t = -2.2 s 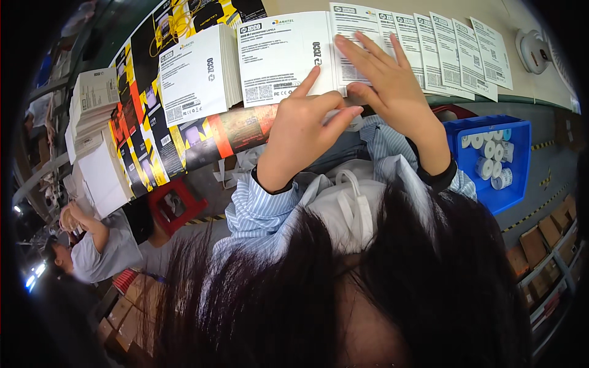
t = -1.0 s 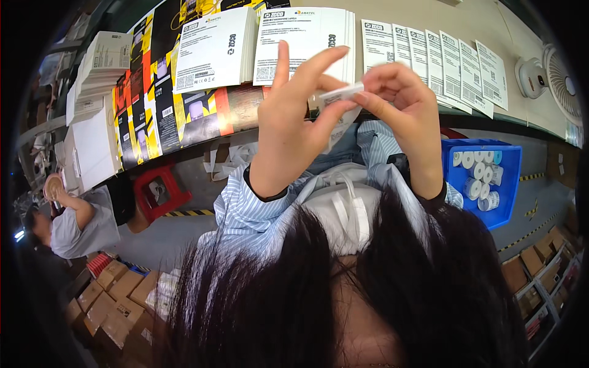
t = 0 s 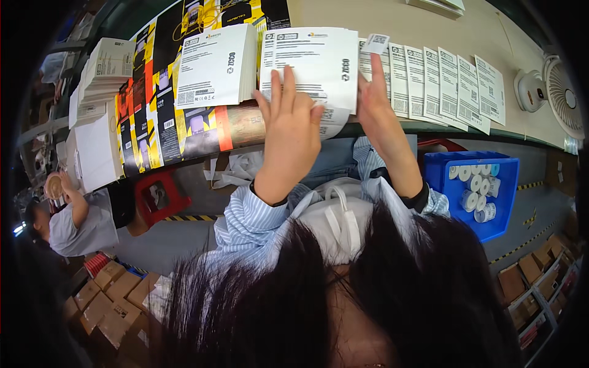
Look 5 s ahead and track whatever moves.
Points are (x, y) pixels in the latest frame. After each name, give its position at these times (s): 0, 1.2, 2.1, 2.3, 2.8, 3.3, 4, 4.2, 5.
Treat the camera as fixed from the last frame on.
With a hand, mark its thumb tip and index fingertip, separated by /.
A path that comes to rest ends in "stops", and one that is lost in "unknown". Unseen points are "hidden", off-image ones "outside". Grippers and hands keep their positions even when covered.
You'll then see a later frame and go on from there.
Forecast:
white QR label backing strip: (333, 121) (363, 124) (351, 122) (351, 121) (346, 115) (346, 119) (316, 143) (323, 144) (333, 156)
white printed card: (315, 68) (367, 69) (371, 64) (393, 69) (398, 71) stops
white printed card: hidden (321, 55) (324, 49) (342, 60) (353, 59) stops
small QR code sticker: (376, 43) (370, 67) hidden hidden hidden hidden hidden hidden hidden
left hand: (318, 107)/(305, 104) (350, 115)/(343, 110) (339, 111)/(334, 104) (337, 110)/(333, 106) (338, 103)/(332, 101) (336, 100)/(339, 80) (319, 155)/(319, 139) (316, 158)/(321, 147) (340, 162)/(347, 115)
right hand: (368, 80)/(370, 58) (382, 62)/(383, 63) (350, 91)/(352, 53) (366, 91)/(371, 57) (359, 108)/(361, 82) (365, 102)/(363, 97) (330, 144)/(331, 132) (331, 144)/(328, 134) (350, 173)/(358, 157)

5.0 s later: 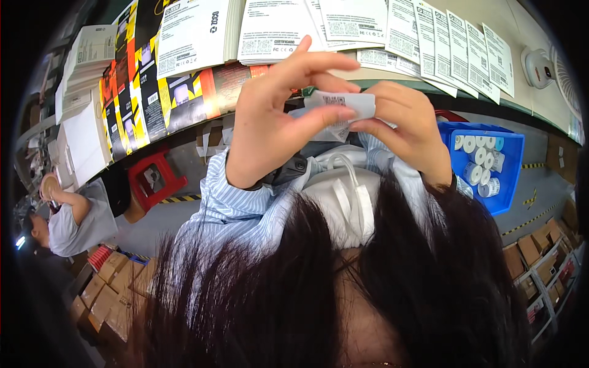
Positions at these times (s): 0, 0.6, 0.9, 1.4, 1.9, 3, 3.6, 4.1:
white QR label backing strip: (335, 112) (356, 77) (357, 82) (361, 78) (367, 79) (336, 67) (311, 66) (312, 85)
white printed card: (354, 17) (354, 17) (354, 17) (354, 17) (353, 13) (385, 9) stops
small QR code sticker: (342, 103) (399, 14) (365, 13) (359, 16) (359, 14) (395, 17) hidden hidden
small QR code sticker: hidden hidden hidden hidden hidden (339, 50) (363, 8) (284, 20)
left hand: (344, 118)/(351, 62) (360, 74)/(347, 64) (362, 78)/(348, 75) (361, 83)/(351, 79) (364, 84)/(349, 83) (329, 37)/(329, 50) (284, 46)/(288, 62) (301, 70)/(297, 78)
right hand: (355, 133)/(364, 114) (418, 20)/(416, 14) (379, 7)/(379, 8) (373, 11)/(374, 11) (377, 11)/outside (355, 62)/(360, 45) (385, 16)/(385, 11) (301, 16)/(307, 20)

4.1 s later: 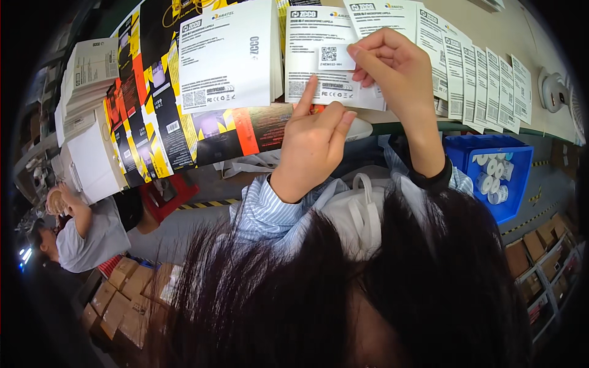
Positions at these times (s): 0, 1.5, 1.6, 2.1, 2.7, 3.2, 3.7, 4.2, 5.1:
white QR label backing strip: (359, 129) (355, 129) (347, 131) (370, 115) (394, 121) (403, 127) (404, 124) (406, 126) (397, 129)
white printed card: (383, 26) (383, 26) (383, 26) (383, 26) (383, 26) (383, 26) (383, 26) (383, 26) (392, 40)
small QR code sticker: hidden hidden hidden (370, 111) (400, 95) (401, 48) (391, 48) (389, 49) hidden
left hand: (348, 112)/(343, 119) (340, 109)/(337, 123) (326, 109)/(331, 122) (382, 125)/(392, 89) (393, 104)/(384, 102) (413, 111)/(389, 114) (407, 112)/(389, 113) (407, 111)/(387, 115) (403, 112)/(387, 110)
right hand: (350, 50)/(355, 55) (370, 55)/(383, 42) (376, 78)/(379, 53) (382, 116)/(387, 76) (418, 99)/(420, 90) (414, 42)/(414, 41) (404, 45)/(405, 43) (396, 47)/(403, 35) (387, 82)/(388, 38)

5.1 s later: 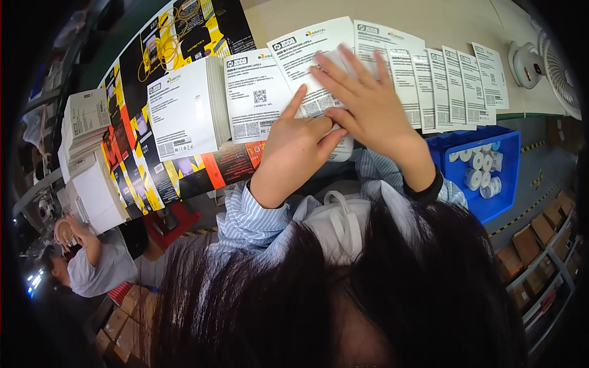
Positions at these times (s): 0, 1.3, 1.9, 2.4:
white QR label backing strip: (342, 149) (358, 120) (419, 119) (413, 126)
batch of white printed cards: (433, 85) (414, 71) (453, 69) (437, 80)
left hand: (345, 132)/(330, 133) (340, 93)/(345, 87) (423, 95)/(434, 90) (419, 108)/(425, 104)
right hand: (328, 105)/(321, 62) (437, 104)/(455, 75) (469, 85)/(504, 59) (437, 100)/(454, 72)

